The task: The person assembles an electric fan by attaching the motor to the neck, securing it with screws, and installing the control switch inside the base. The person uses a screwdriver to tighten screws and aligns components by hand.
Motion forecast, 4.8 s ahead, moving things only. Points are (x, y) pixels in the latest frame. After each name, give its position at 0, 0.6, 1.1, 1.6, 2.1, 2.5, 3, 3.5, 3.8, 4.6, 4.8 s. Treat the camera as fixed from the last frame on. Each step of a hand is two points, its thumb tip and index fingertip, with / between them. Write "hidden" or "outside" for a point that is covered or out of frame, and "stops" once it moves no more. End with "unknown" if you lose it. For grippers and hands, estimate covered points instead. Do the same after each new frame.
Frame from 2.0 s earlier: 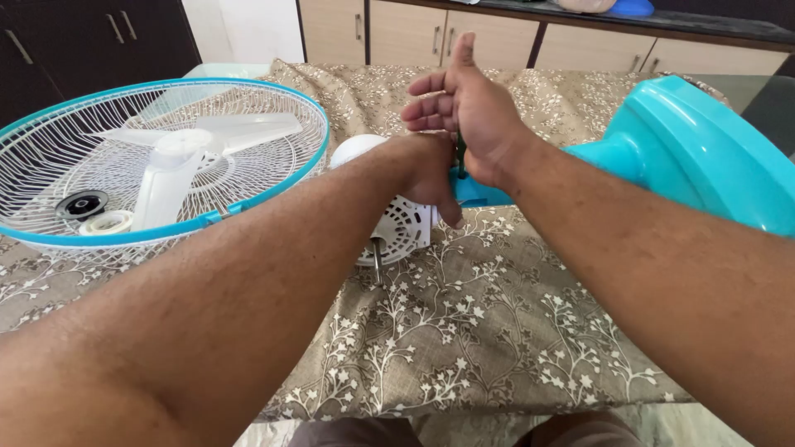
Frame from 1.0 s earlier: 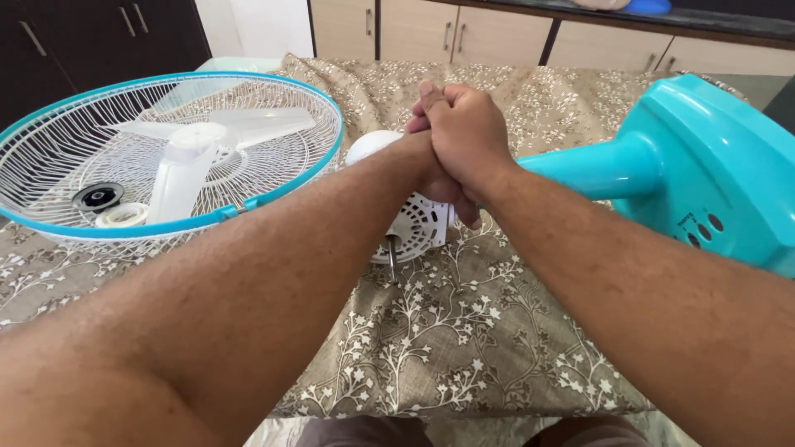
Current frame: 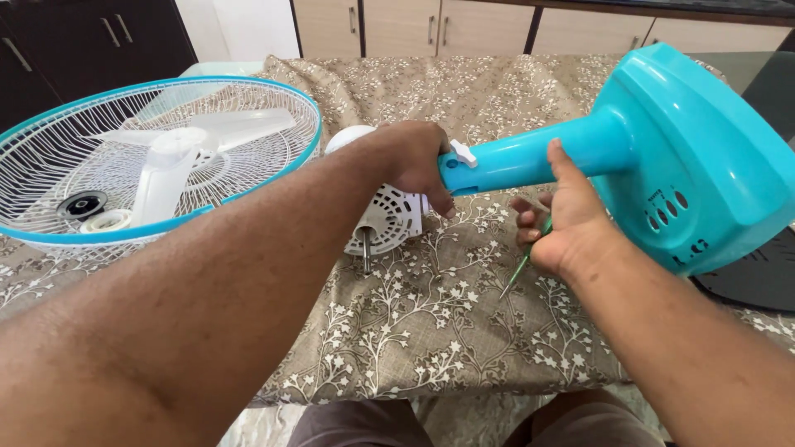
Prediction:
teal fan stand with white motor: (547, 154) (538, 154) (536, 156) (540, 155) (542, 165) (542, 165) (542, 165) (537, 159) (553, 172) (549, 176) (543, 171)
green screwdriver: (528, 255) (523, 246) (519, 248) (526, 274) (502, 298) (456, 289) (169, 274) (201, 293) (222, 305) stops
left hand: (444, 217)/(432, 179) (445, 220)/(440, 163) (446, 218)/(443, 163) (438, 213)/(428, 175) (411, 140)/(403, 126) (466, 306)/(445, 306) (178, 292)/(168, 304) (317, 268)/(254, 210) (406, 268)/(396, 182) (396, 262)/(396, 190) (393, 263)/(395, 191)
right hand: (559, 140)/(546, 184) (544, 139)/(533, 162) (543, 145)/(532, 164) (517, 196)/(521, 203) (479, 239)/(501, 256) (475, 210)/(483, 227) (730, 203)/outside (666, 204)/(712, 175) (678, 212)/(696, 195) (697, 243)/(706, 222) (680, 265)/(682, 238)

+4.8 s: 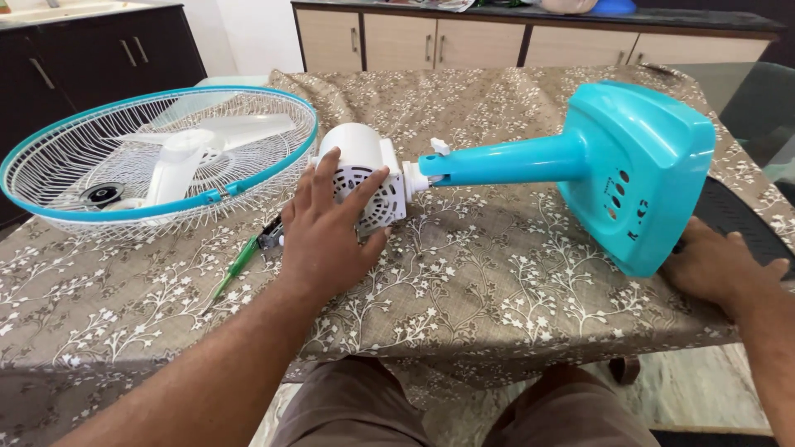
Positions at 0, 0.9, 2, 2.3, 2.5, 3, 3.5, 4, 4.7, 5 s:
teal fan stand with white motor: (513, 161) (513, 160) (491, 159) stops
green screwdriver: (236, 269) (236, 269) (248, 254) (240, 267) stops
left hand: (382, 239)/(383, 176) (378, 228)/(372, 172) (253, 264)/(251, 250) (304, 296)/(308, 269) (386, 307)/(391, 287) (396, 299)/(400, 287) (401, 276)/(406, 258) (416, 284)/(440, 254) (451, 215)/(458, 211) (446, 181)/(445, 198)
right hand: (647, 252)/(651, 230) (612, 256)/(619, 210) (441, 253)/(433, 225) (430, 266)/(422, 250) (427, 257)/(429, 248) (433, 277)/(425, 263) (439, 237)/(441, 232) (490, 159)/(479, 161) (453, 172)/(437, 155) (451, 170)/(438, 155)

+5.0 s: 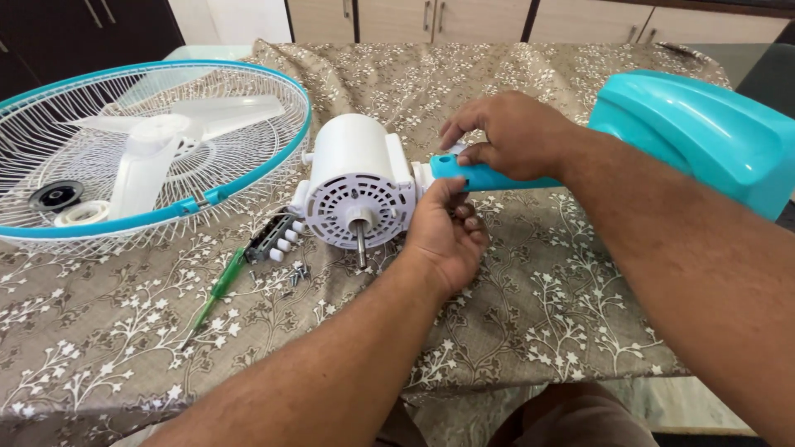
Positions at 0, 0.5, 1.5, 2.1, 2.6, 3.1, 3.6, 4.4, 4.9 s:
long metal screw: hidden hidden (438, 138) (446, 158) stops
left hand: (456, 177)/(454, 196) (448, 162)/(459, 184) (451, 208)/(471, 207) (469, 204)/(450, 189) (472, 202)/(456, 192) (467, 198)/(464, 192) (462, 198)/(464, 197) (457, 194)/(456, 187) (458, 194)/(455, 186)
right hand: (464, 166)/(449, 148) (460, 167)/(452, 145) (429, 125)/(437, 114) (439, 152)/(438, 138) (438, 156)/(444, 150) (461, 188)/(471, 180) (482, 220)/(489, 217) stops

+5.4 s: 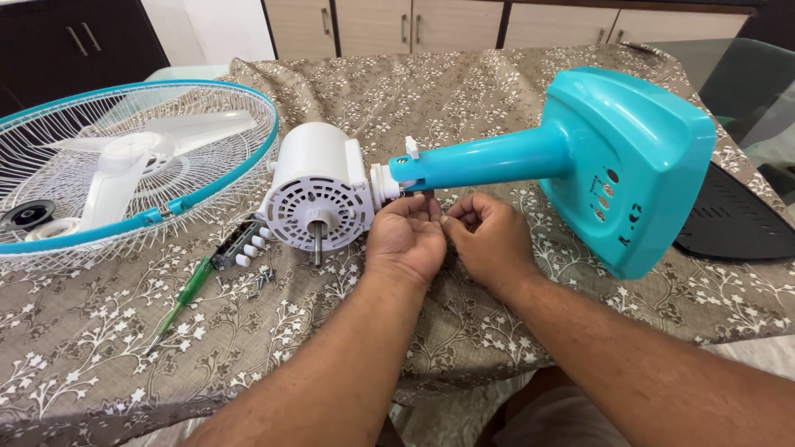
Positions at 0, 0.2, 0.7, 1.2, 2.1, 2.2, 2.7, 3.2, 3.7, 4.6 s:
green screwdriver: (184, 299) (184, 299) (184, 299) (184, 299) (300, 239) (314, 233) (381, 198) (463, 77) (408, 93) (404, 105)
black switch with white buttons: (240, 243) (240, 243) (240, 243) (240, 243) (263, 243) (257, 247) stops
left hand: (417, 197)/(413, 188) (416, 202)/(412, 194) (414, 210)/(412, 199) (420, 210)/(425, 200) (423, 208)/(427, 199) (421, 209)/(424, 200) (397, 199)/(412, 192) (409, 205)/(410, 200) stops
right hand: (445, 221)/(451, 221) (445, 221)/(451, 222) (454, 208)/(460, 208) (223, 367)/(204, 298) (204, 344)/(187, 341) (170, 341)/(161, 335) (371, 133)/(369, 123) (433, 96)/(435, 101) (401, 110)/(412, 42) (396, 121)/(406, 55)

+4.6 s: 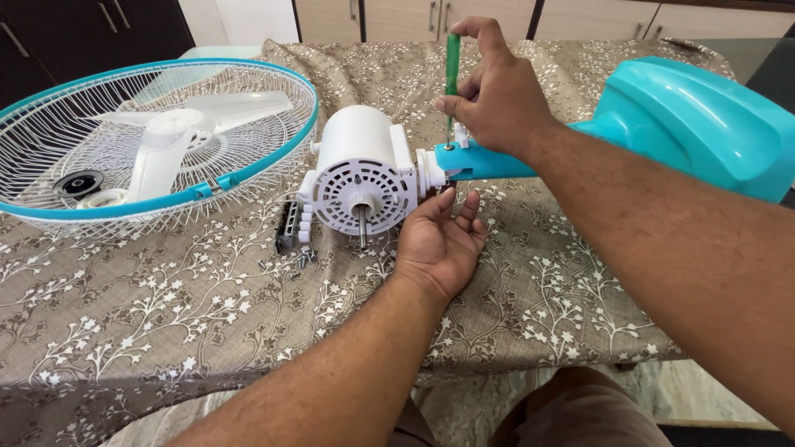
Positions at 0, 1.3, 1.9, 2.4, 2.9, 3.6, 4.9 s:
long metal screw: (448, 147) (450, 148) (457, 159) (460, 166) (456, 158) stops
right hand: (441, 102)/(459, 33) (449, 65)/(456, 38) (444, 64)/(458, 42) (459, 68)/(475, 45) (442, 61)/(462, 59) (443, 70)/(459, 68) (442, 72)/(448, 48)

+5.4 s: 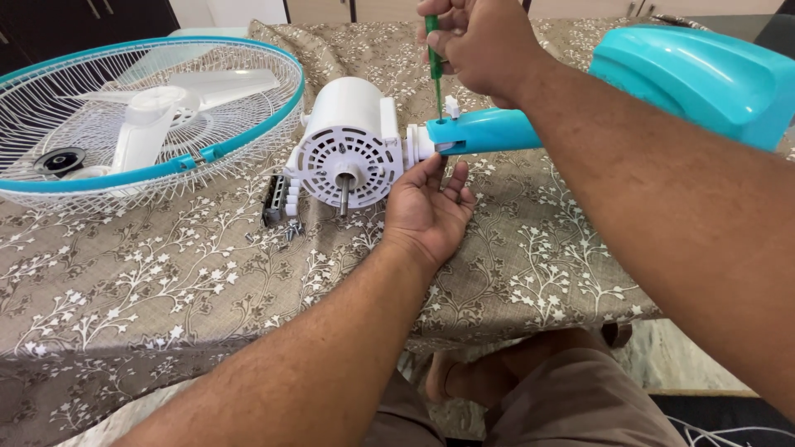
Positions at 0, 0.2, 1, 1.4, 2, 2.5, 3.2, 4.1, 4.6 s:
green screwdriver: (436, 66) (441, 67) (441, 65) (445, 64) (441, 68) (450, 69) (446, 68) (476, 47) (531, 153)
left hand: (433, 157)/(441, 152) (433, 157)/(441, 153) (434, 157)/(442, 155) (435, 158)/(442, 157) (436, 160)/(443, 157) (434, 159)/(442, 157) (433, 158)/(440, 155) (432, 157)/(442, 154) (449, 164)/(464, 167)
right hand: (430, 42)/(429, 18) (424, 42)/(439, 19) (435, 48)/(428, 14) (437, 32)/(436, 10) (437, 53)/(433, 18) (434, 54)/(453, 16) (438, 60)/(443, 15) (469, 30)/outside (547, 121)/(544, 119)

